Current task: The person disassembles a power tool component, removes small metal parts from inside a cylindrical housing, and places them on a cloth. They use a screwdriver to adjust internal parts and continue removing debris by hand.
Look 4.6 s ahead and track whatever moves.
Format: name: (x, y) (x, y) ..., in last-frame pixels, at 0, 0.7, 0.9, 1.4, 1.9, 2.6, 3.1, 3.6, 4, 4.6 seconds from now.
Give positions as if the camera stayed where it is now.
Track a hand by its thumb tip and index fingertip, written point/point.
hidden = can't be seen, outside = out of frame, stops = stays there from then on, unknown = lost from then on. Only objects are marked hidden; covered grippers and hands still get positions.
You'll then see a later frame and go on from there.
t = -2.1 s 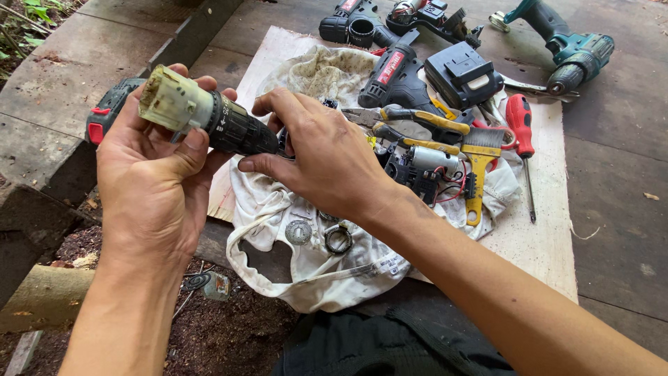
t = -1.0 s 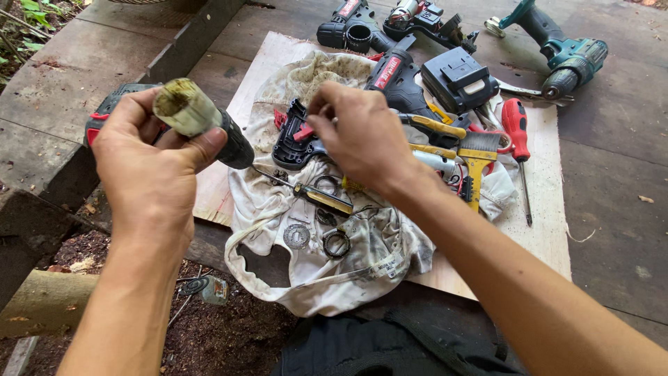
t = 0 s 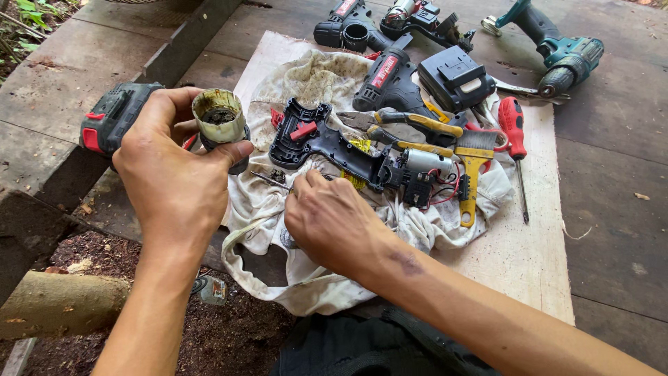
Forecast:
drill gearbox with cream housing and black chuck: (222, 126) (225, 125) (221, 124) (224, 123) (232, 125) (243, 132) (215, 126) (225, 135) (225, 140) (216, 132)
small yellow and black screwdriver: (278, 183) (278, 183) (278, 183) (278, 183) (278, 183) (278, 183) (278, 183) (306, 192) (311, 194) (304, 192)
thin metal pin: hidden (273, 126) (248, 115) (251, 115) (257, 120) hidden hidden hidden hidden hidden
left hand: (246, 138)/(214, 100) (248, 138)/(214, 97) (238, 136)/(209, 98) (249, 138)/(214, 98) (257, 145)/(223, 99) (264, 151)/(238, 104) (239, 142)/(203, 100) (250, 150)/(212, 113) (251, 154)/(214, 118) (242, 142)/(205, 106)
right hand: (306, 214)/(314, 213) (287, 137)/(289, 142) (264, 120)/(268, 119) (266, 121)/(268, 115) (261, 124)/(256, 120) (272, 129)/(268, 124) (333, 111)/(332, 104) (315, 186)/(316, 180) (326, 191)/(324, 185) (318, 201)/(340, 190)

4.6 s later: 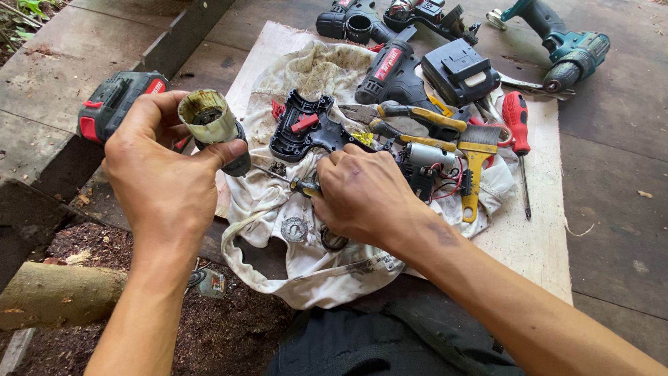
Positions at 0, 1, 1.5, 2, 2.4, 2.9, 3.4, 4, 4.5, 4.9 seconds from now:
drill gearbox with cream housing and black chuck: (213, 126) (214, 128) (236, 123) (247, 126) (236, 122) (232, 125) (235, 126) (255, 135) (247, 142) (255, 132)
small yellow and black screwdriver: (303, 187) (272, 201) stops
thin metal pin: hidden hidden hidden hidden (300, 124) (250, 134) (251, 136) hidden hidden hidden
left hand: (240, 137)/(201, 100) (239, 139)/(201, 103) (263, 138)/(223, 99) (272, 142)/(237, 101) (266, 133)/(220, 99) (259, 135)/(217, 106) (261, 136)/(218, 108) (275, 146)/(248, 110) (263, 156)/(237, 118) (276, 154)/(242, 114)
right hand: (317, 197)/(339, 186) (360, 125)/(370, 119) (374, 122)/(376, 123) (373, 127)/(375, 129) (318, 121)/(315, 121) (268, 134)/(265, 125) (264, 142)/(262, 130) (268, 161)/(280, 153) (258, 161)/(278, 150) (281, 133)/(285, 128)

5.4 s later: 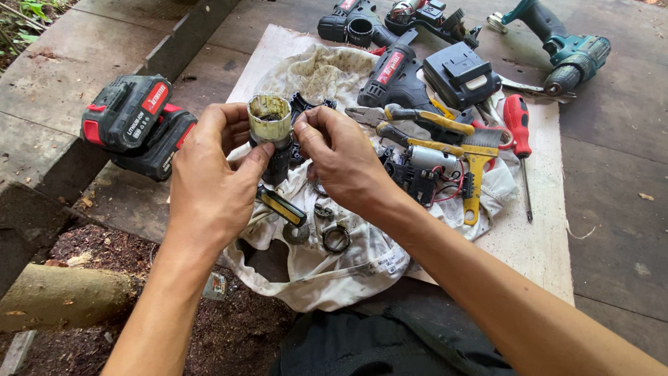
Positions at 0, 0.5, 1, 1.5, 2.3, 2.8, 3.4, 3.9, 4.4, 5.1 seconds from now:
drill gearbox with cream housing and black chuck: (270, 129) (269, 130) (271, 132) (267, 130) (211, 128) (205, 130) (221, 136) (219, 131) (219, 130) (233, 131)
small greasy planetary gear carrier: (278, 173) (278, 173) (278, 173) (278, 173) (278, 173) hidden hidden (276, 134) (276, 175) (276, 175)
left hand: (269, 144)/(252, 112) (269, 148)/(253, 116) (268, 150)/(250, 117) (268, 147)/(246, 121) (246, 147)/(207, 106) (238, 148)/(203, 109) (247, 157)/(217, 115) (245, 154)/(214, 111) (248, 151)/(215, 108) (258, 149)/(225, 110)
right hand: (295, 124)/(293, 135) (295, 126)/(290, 145) (300, 128)/(290, 147) (293, 132)/(294, 134) (295, 161)/(294, 145) (278, 167)/(283, 166) (277, 163)/(284, 159) (279, 152)/(289, 128) (287, 181)/(278, 158) (333, 195)/(337, 172)

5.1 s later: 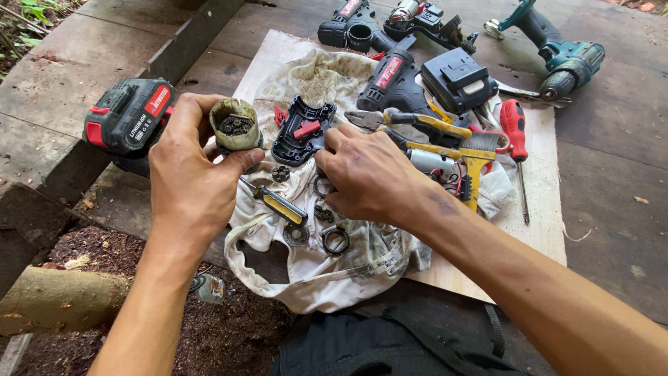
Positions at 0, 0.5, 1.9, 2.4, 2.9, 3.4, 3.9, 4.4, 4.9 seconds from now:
drill gearbox with cream housing and black chuck: (237, 129) (235, 131) (240, 133) (241, 135) (248, 148) stops
dark metal ring gear: (324, 186) (326, 186) (311, 145) (276, 107) (283, 120) (266, 129) (244, 137) stops
left hand: (261, 148)/(230, 109) (262, 150)/(233, 111) (267, 153)/(233, 116) (266, 154)/(235, 118) (270, 167)/(243, 130) (272, 165)/(245, 128) stops
right hand: (334, 195)/(338, 171) (337, 199)/(329, 172) (319, 143)/(321, 142) (293, 103)/(294, 105) (292, 118)/(291, 117) (282, 120)/(284, 120) (260, 121)/(262, 110) (259, 118)/(266, 111) (263, 117)/(259, 111)

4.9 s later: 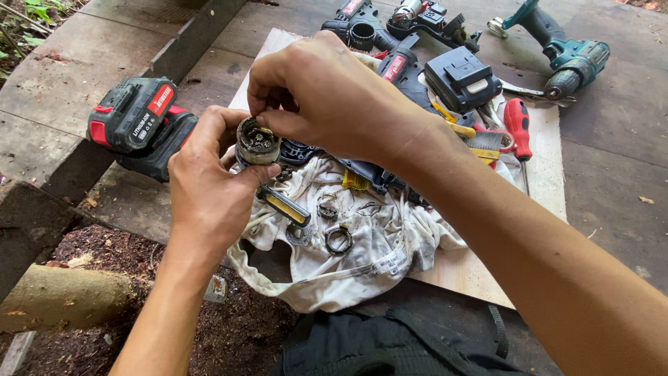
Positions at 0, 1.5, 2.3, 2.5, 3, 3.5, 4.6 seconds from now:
drill gearbox with cream housing and black chuck: (258, 143) (251, 148) (246, 136) (247, 136) (249, 134) (253, 135) (243, 137)
dark metal ring gear: (257, 135) (248, 139) (243, 131) (243, 130) (248, 130) (249, 132) (241, 133)
left hand: (277, 162)/(255, 122) (275, 162)/(254, 124) (275, 156)/(244, 116) (276, 157)/(245, 117) (277, 154)/(246, 117) (279, 152)/(251, 119) (268, 154)/(237, 120)
right hand: (271, 113)/(267, 107) (258, 137)/(245, 128) (298, 137)/(249, 138) (293, 134)/(250, 140) (293, 142)/(271, 126) (289, 146)/(257, 117) (282, 178)/(286, 159)

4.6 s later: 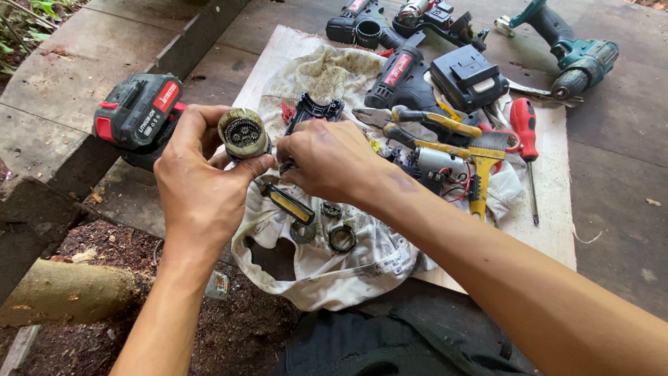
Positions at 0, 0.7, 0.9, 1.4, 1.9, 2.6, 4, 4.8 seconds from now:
drill gearbox with cream housing and black chuck: (245, 137) (245, 140) (243, 137) (247, 136) (250, 141) (251, 138) (255, 147) (259, 151)
small greasy planetary gear carrier: (287, 167) (288, 171) (295, 151) (261, 111) (249, 123) (252, 129) (254, 137) (256, 142)
left hand: (270, 154)/(239, 120) (271, 159)/(240, 122) (269, 156)/(239, 120) (275, 155)/(243, 118) (279, 155)/(249, 119) (276, 154)/(248, 118) (281, 157)/(254, 120) (286, 160)/(256, 122)
right hand: (284, 178)/(287, 159) (290, 185)/(296, 158) (298, 161)/(299, 148) (262, 129)/(267, 103) (263, 138)/(256, 104) (266, 121)/(258, 111) (270, 144)/(267, 122) (267, 146)/(257, 125)

